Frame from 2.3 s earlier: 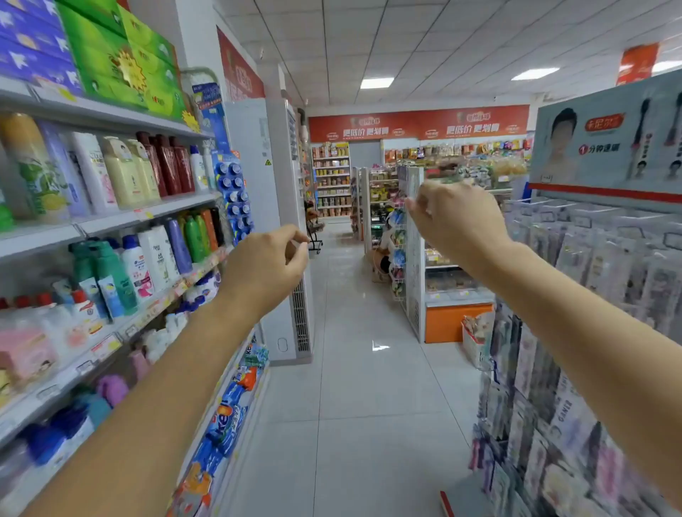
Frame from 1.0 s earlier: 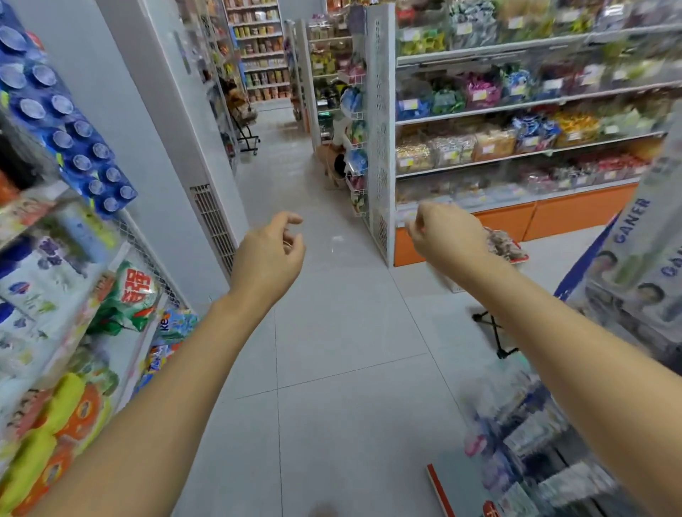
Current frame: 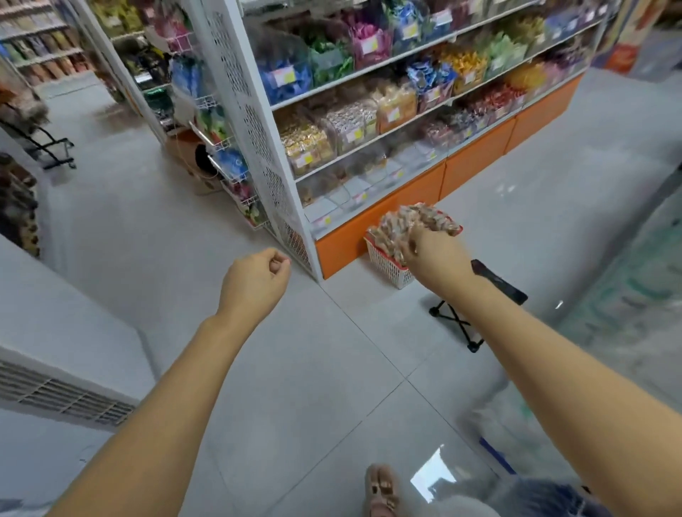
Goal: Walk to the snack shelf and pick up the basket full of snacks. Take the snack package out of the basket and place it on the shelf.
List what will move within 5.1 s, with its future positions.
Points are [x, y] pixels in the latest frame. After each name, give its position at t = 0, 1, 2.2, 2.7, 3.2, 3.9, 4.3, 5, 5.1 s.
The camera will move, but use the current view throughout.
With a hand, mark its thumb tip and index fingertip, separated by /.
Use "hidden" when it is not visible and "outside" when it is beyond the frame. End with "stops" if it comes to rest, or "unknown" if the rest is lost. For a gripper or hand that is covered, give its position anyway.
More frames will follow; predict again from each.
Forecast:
clear snack packet with orange label: hidden hidden hidden hidden hidden hidden [407, 212] [399, 184] [388, 182]
left hand: [283, 261]/[287, 268] [354, 144]/[359, 143] [429, 124]/[432, 125] [418, 124]/[414, 131] [408, 152]/[407, 156] [402, 209]/[397, 211] [401, 205]/[399, 206] [402, 183]/[398, 187] [392, 183]/[388, 185]
right hand: [405, 236]/[418, 248] [433, 147]/[441, 159] [469, 125]/[473, 132] [458, 121]/[462, 127] [439, 146]/[435, 148] [430, 217]/[414, 209] [429, 215]/[417, 212] [401, 179]/[396, 181] [395, 179]/[391, 180]

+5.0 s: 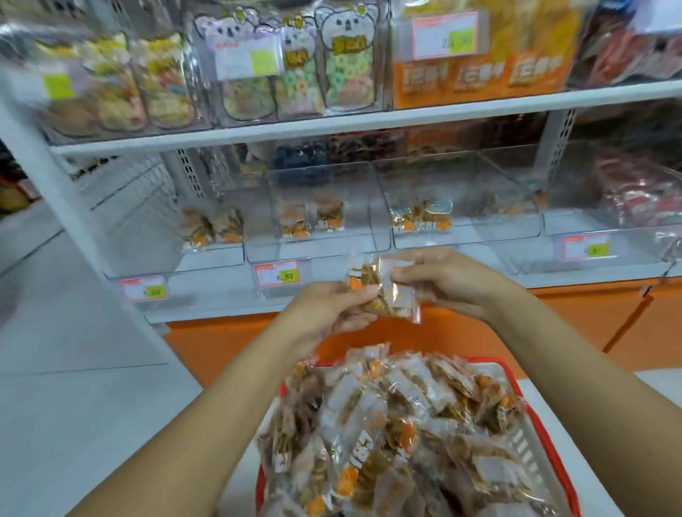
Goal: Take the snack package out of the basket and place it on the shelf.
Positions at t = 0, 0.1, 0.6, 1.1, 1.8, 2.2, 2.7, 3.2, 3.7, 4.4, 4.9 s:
clear snack packet with orange label: [384, 288] [355, 266] [237, 211] [207, 221] [199, 232] [194, 241] [187, 239] stops
clear snack packet with orange label: hidden hidden hidden hidden hidden hidden hidden [335, 405] [336, 404] [203, 251] [206, 227]
left hand: [377, 291]/[374, 296] [349, 272]/[348, 273] [201, 236]/[206, 234] [145, 251]/[155, 251] [138, 262]/[147, 284] [138, 264]/[146, 284] [153, 268]/[163, 278] [273, 400]/[288, 394] [273, 415]/[291, 399] [179, 254]/[178, 259] [152, 247]/[156, 250]
right hand: [393, 276]/[376, 272] [375, 264]/[370, 263] [230, 220]/[232, 218] [202, 221]/[213, 219] [193, 233]/[212, 222] [202, 224]/[220, 207] [163, 221]/[177, 231] [336, 381]/[349, 367] [355, 450]/[356, 439] [207, 263]/[215, 236] [194, 217]/[209, 214]

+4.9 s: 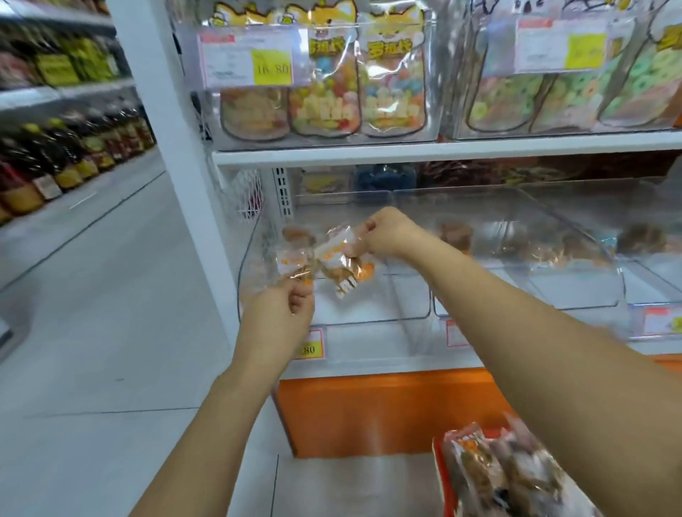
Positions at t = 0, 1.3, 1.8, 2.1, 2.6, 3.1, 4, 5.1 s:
clear snack packet with orange label: [472, 448] [472, 448] [472, 448] [469, 463] [465, 359] [320, 257] [296, 275] [291, 289]
left hand: [306, 290]/[311, 294] [434, 393]/[409, 415] outside [457, 504]/[467, 510] [484, 378]/[482, 378] [320, 259]/[321, 268] [273, 308]/[280, 308] [282, 300]/[287, 310]
right hand: [344, 249]/[357, 245] [421, 308]/[454, 314] [511, 429]/[465, 394] [468, 436]/[449, 431] [470, 314]/[475, 329] [329, 269]/[328, 264] [294, 284]/[321, 264] [293, 294]/[299, 298]

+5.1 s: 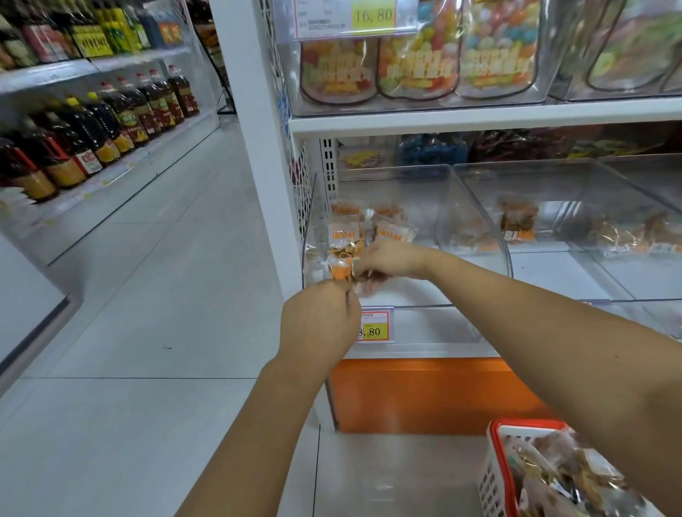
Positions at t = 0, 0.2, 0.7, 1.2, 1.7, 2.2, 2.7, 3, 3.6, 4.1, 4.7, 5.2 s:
clear snack packet with orange label: [345, 269] [346, 263] [349, 253] [350, 267] [362, 291] [362, 291] [362, 291] [362, 291] [362, 291] [362, 291] [353, 289] [383, 282]
clear snack packet with orange label: hidden hidden hidden hidden hidden [631, 498] [648, 495] outside outside [437, 230] [359, 223] [363, 254]
left hand: [348, 280]/[350, 291] [356, 273]/[353, 288] [356, 276]/[353, 299] [355, 274]/[353, 299] [359, 275]/[353, 297] [532, 432]/[532, 434] [546, 507]/[550, 484] outside/[617, 512] [655, 348]/[655, 341] [415, 239]/[418, 219] [329, 213]/[340, 211] [335, 247]/[331, 220]
right hand: [348, 274]/[355, 278] [349, 271]/[359, 269] [358, 268]/[371, 252] [363, 268]/[377, 261] [399, 269]/[401, 264] [616, 461]/[620, 446] outside/[641, 451] outside outside [433, 246]/[427, 243] [356, 308]/[356, 274] [396, 270]/[402, 278]

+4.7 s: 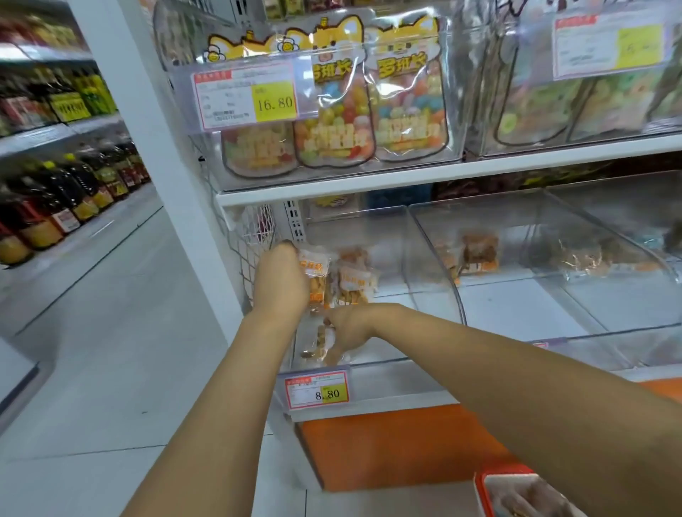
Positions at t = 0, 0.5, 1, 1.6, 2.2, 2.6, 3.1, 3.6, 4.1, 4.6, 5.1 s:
clear snack packet with orange label: [319, 341] [350, 331] [358, 292] [333, 303] [312, 305] [313, 304] [310, 300] [310, 300] [310, 300] [310, 300] hidden
clear snack packet with orange label: [312, 277] [325, 304] [323, 305] [325, 339] [322, 323] [323, 323] [324, 335] [316, 331] stops
clear snack packet with orange label: hidden hidden hidden hidden hidden hidden hidden outside outside [457, 353] [385, 308]
left hand: [282, 269]/[294, 266] [298, 299]/[291, 271] [351, 337]/[348, 341] [309, 344]/[299, 325] [298, 319]/[291, 311] [319, 329]/[316, 339] [329, 329]/[315, 345] outside outside [458, 366]/[412, 322] [376, 297]/[349, 278]
right hand: [320, 363]/[322, 323] [360, 317]/[368, 325] [371, 305]/[362, 299] [358, 326]/[350, 324] [334, 333]/[333, 330] [343, 324]/[337, 326] [406, 327]/[408, 335] outside outside [516, 321]/[503, 285] [379, 299]/[360, 275]

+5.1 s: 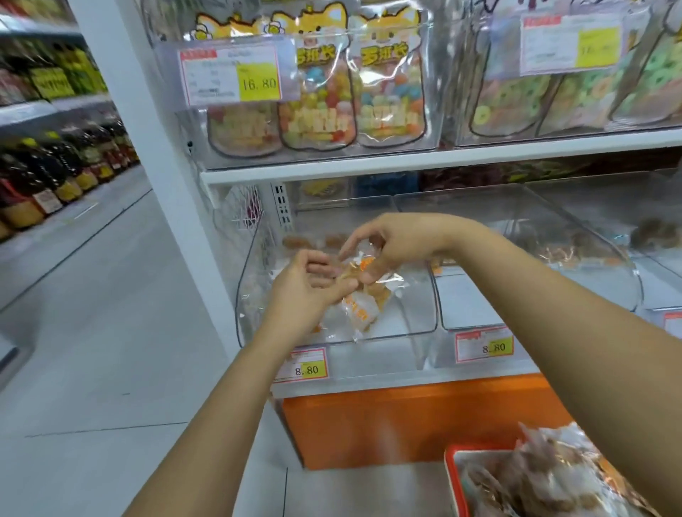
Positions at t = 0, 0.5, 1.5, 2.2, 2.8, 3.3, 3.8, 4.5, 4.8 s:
clear snack packet with orange label: [364, 290] [342, 274] [331, 285] [353, 308] [353, 308] hidden hidden hidden hidden
clear snack packet with orange label: hidden hidden hidden outside [587, 492] [343, 289] [331, 292] [347, 311] [347, 311]
left hand: [356, 279]/[331, 260] [318, 321]/[301, 342] [306, 300]/[298, 320] outside [473, 455]/[473, 455] [322, 328]/[312, 322] [331, 359]/[315, 328] outside outside
right hand: [359, 281]/[342, 258] [349, 287]/[343, 279] [344, 275]/[349, 261] outside [590, 509]/[608, 481] [356, 280]/[367, 278] [345, 278]/[348, 253] [519, 495]/[532, 503] outside

